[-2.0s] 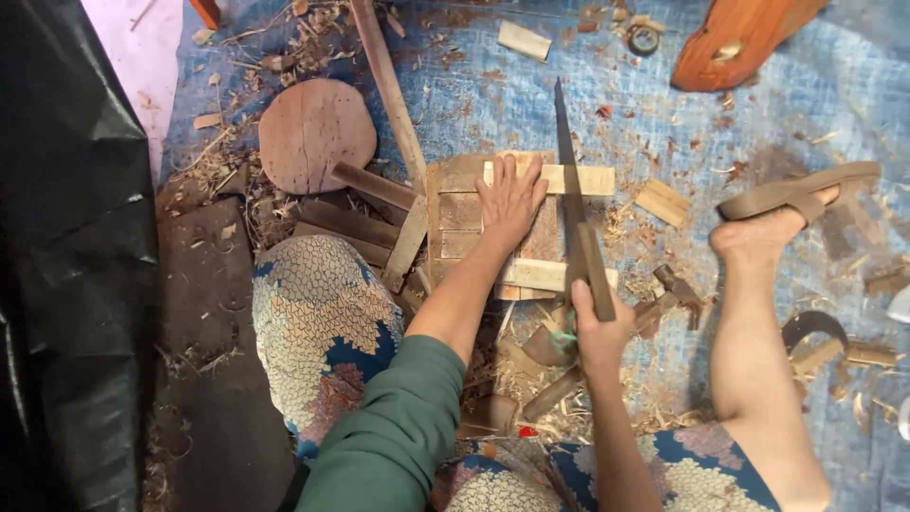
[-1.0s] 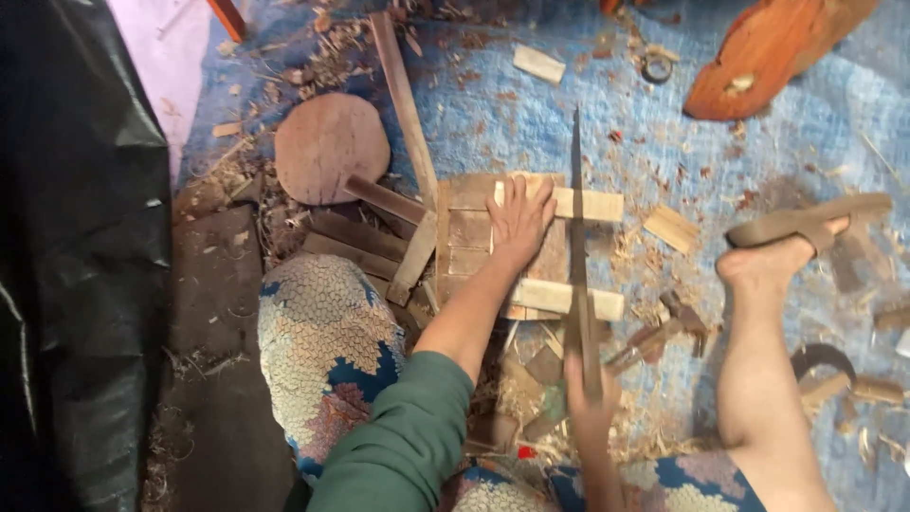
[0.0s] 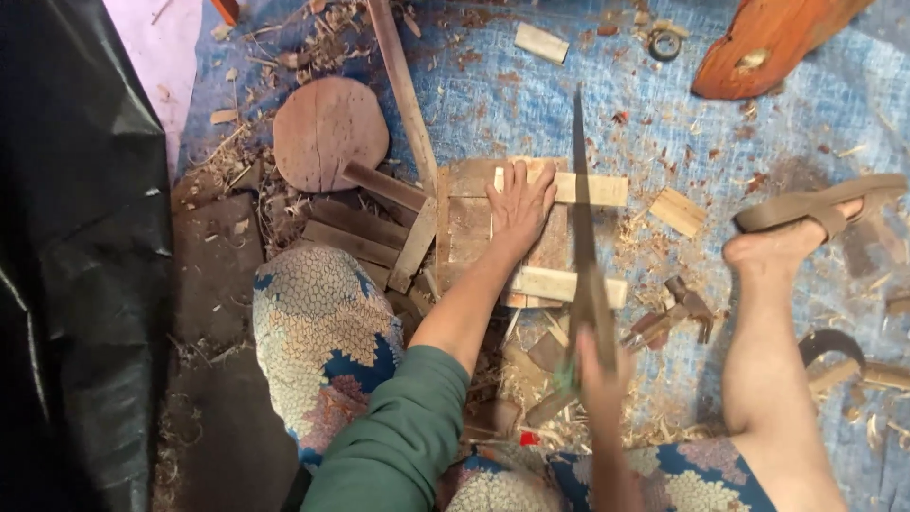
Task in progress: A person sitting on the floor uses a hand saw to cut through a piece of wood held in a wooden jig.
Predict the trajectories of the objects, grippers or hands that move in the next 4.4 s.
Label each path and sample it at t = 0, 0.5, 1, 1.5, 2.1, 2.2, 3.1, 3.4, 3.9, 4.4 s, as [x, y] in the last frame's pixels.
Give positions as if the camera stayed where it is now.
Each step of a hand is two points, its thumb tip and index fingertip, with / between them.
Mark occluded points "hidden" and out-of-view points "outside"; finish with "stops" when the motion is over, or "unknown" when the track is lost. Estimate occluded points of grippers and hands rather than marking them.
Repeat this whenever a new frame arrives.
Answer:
hand saw with wooden handle: [584, 235] [585, 210] [589, 184] [587, 193] [581, 260] [581, 249] [587, 206] [585, 267] [586, 200] [583, 230]
right hand: [580, 338]/[576, 350] [571, 301]/[573, 318] [577, 267]/[570, 292] [572, 284]/[569, 297] [567, 360]/[557, 389] [574, 346]/[565, 374] [574, 291]/[571, 319] [577, 334]/[570, 365] [574, 284]/[569, 311] [569, 326]/[568, 330]

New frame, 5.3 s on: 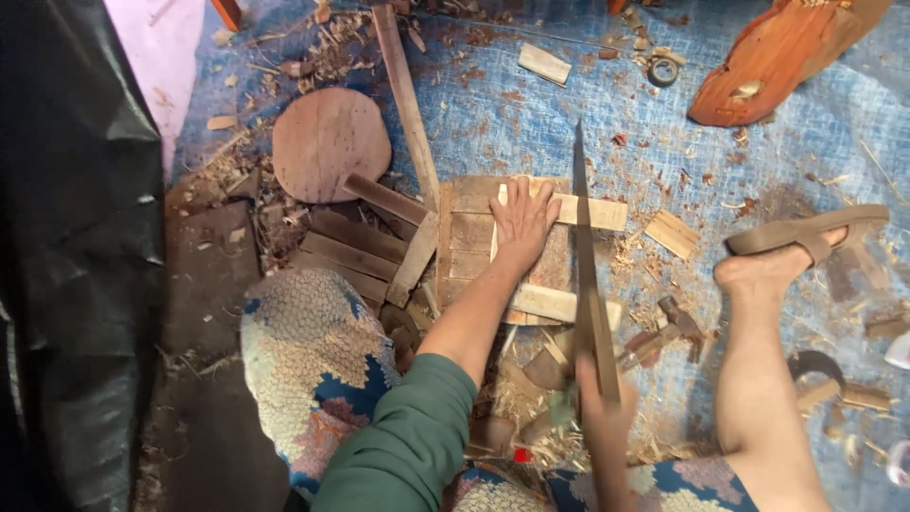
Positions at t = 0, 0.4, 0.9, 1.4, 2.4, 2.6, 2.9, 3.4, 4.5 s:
hand saw with wooden handle: [587, 270] [588, 259] [589, 288] [590, 279] [600, 294] [602, 292] [599, 286] [595, 285] [590, 291]
left hand: [555, 202]/[544, 196] [557, 201]/[542, 202] [558, 203]/[543, 201] [554, 197]/[545, 187] [512, 238]/[508, 223] [511, 272]/[508, 268] [512, 272]/[509, 266] [511, 266]/[506, 267] [559, 222]/[559, 200]
right hand: [578, 367]/[572, 370] [586, 347]/[584, 378] [590, 388]/[585, 424] [591, 379]/[586, 399] [584, 385]/[579, 409] [582, 383]/[579, 403] [573, 378]/[565, 395] [570, 380]/[570, 397] [566, 387]/[566, 404]

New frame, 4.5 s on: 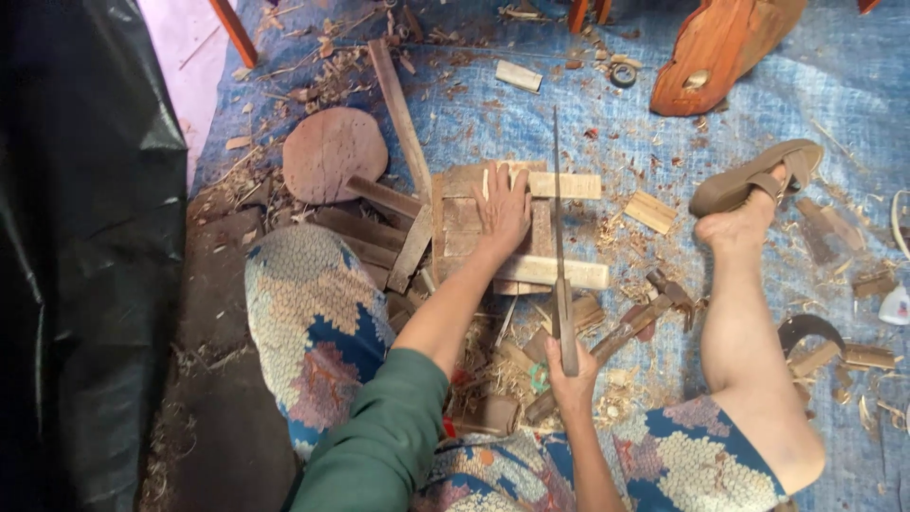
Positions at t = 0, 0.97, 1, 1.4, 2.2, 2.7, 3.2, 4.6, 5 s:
hand saw with wooden handle: [559, 249] [544, 191] [546, 203] [545, 189] [551, 183] [547, 195] [558, 239] [544, 238] [546, 252]
left hand: [527, 195]/[525, 175] [529, 181]/[520, 175] [529, 179]/[520, 174] [526, 180]/[517, 178] [529, 179]/[521, 175] [523, 184]/[515, 179] [519, 177]/[508, 176] [523, 181]/[514, 182] [520, 191]/[511, 186]
right hand: [546, 339]/[548, 357] [544, 269]/[546, 298] [542, 281]/[544, 309] [546, 264]/[550, 293] [548, 261]/[547, 279] [546, 277]/[545, 288] [574, 336]/[575, 354] [540, 324]/[536, 333] [536, 329]/[531, 346]

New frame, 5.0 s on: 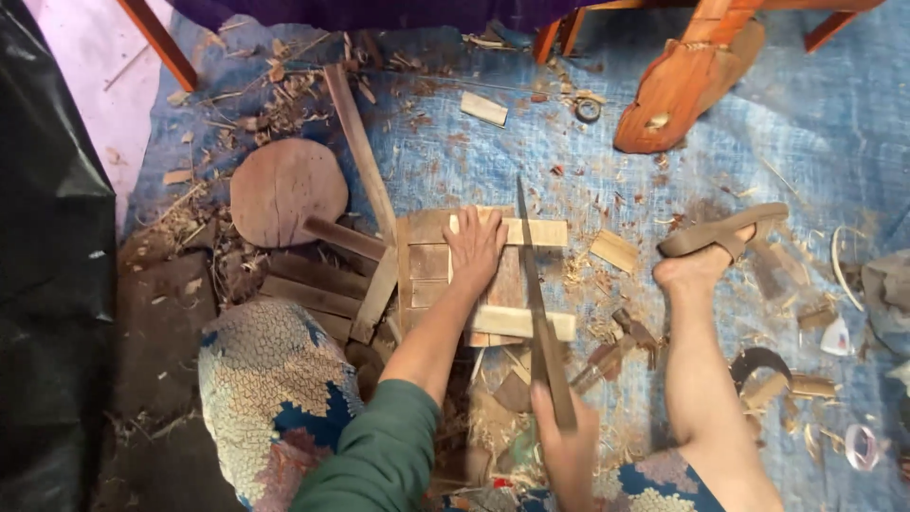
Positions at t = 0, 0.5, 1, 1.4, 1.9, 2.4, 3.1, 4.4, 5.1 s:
hand saw with wooden handle: [537, 306] [545, 284] [533, 237] [539, 279] [533, 215] [537, 251] [537, 270] [550, 276] [553, 282]
left hand: [503, 226]/[494, 220] [505, 222]/[493, 219] [502, 222]/[492, 225] [504, 225]/[497, 215] [508, 211]/[497, 213] [507, 205]/[496, 207] [494, 196]/[488, 191] [424, 282]/[415, 279] [433, 293]/[429, 280]
right hand: [532, 393]/[527, 408] [547, 368]/[539, 373] [522, 305]/[524, 325] [541, 366]/[539, 382] [529, 292]/[531, 313] [532, 339]/[533, 356] [533, 373]/[532, 388] [537, 354]/[540, 371] [548, 361]/[553, 379]

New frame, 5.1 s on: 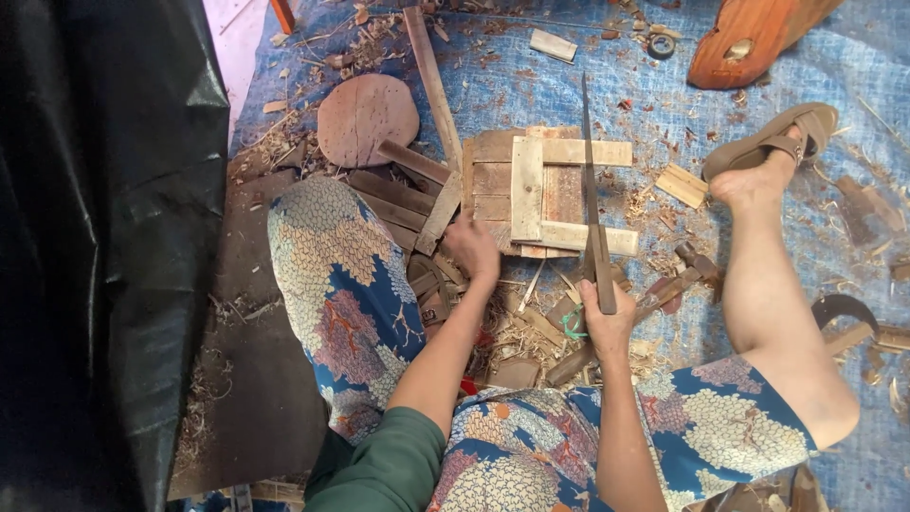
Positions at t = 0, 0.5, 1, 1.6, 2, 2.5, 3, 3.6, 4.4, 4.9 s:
hand saw with wooden handle: [591, 205] [586, 211] [587, 210] [588, 213] [590, 211] [589, 210] [587, 217] [582, 173] [580, 166] [580, 182]
left hand: [478, 224]/[475, 212] [529, 229]/[508, 211] [520, 224]/[508, 216] [515, 224]/[511, 228] [515, 223]/[507, 226] [514, 225]/[504, 219] [556, 169]/[551, 152] [556, 168]/[548, 160] [557, 170]/[547, 168] [557, 170]/[549, 170]
right hand: [581, 283]/[585, 301] [575, 287]/[579, 304] [572, 289]/[576, 309] [574, 291]/[579, 311] [581, 290]/[582, 312] [577, 292]/[580, 314] [576, 300]/[576, 313] [582, 243]/[580, 260] [578, 231]/[577, 255] [576, 254]/[572, 277]

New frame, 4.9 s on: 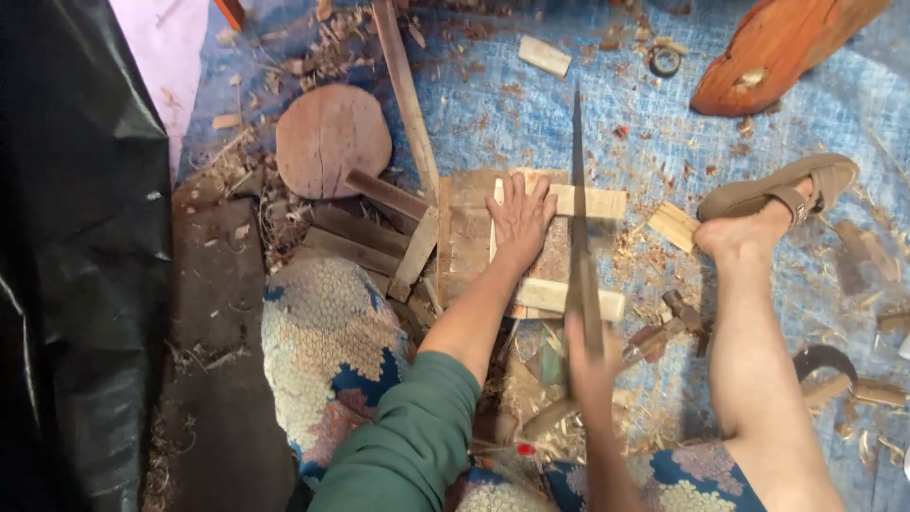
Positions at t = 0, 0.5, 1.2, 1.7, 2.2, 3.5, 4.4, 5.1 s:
hand saw with wooden handle: [580, 230] [581, 259] [580, 202] [582, 221] [577, 255] [583, 254] [605, 265] [635, 239]
right hand: [570, 317]/[564, 341] [571, 360]/[568, 374] [574, 275]/[572, 300] [570, 309]/[567, 337] [565, 361]/[564, 368] [578, 357]/[573, 366] [629, 362]/[626, 371] [666, 301]/[710, 228]

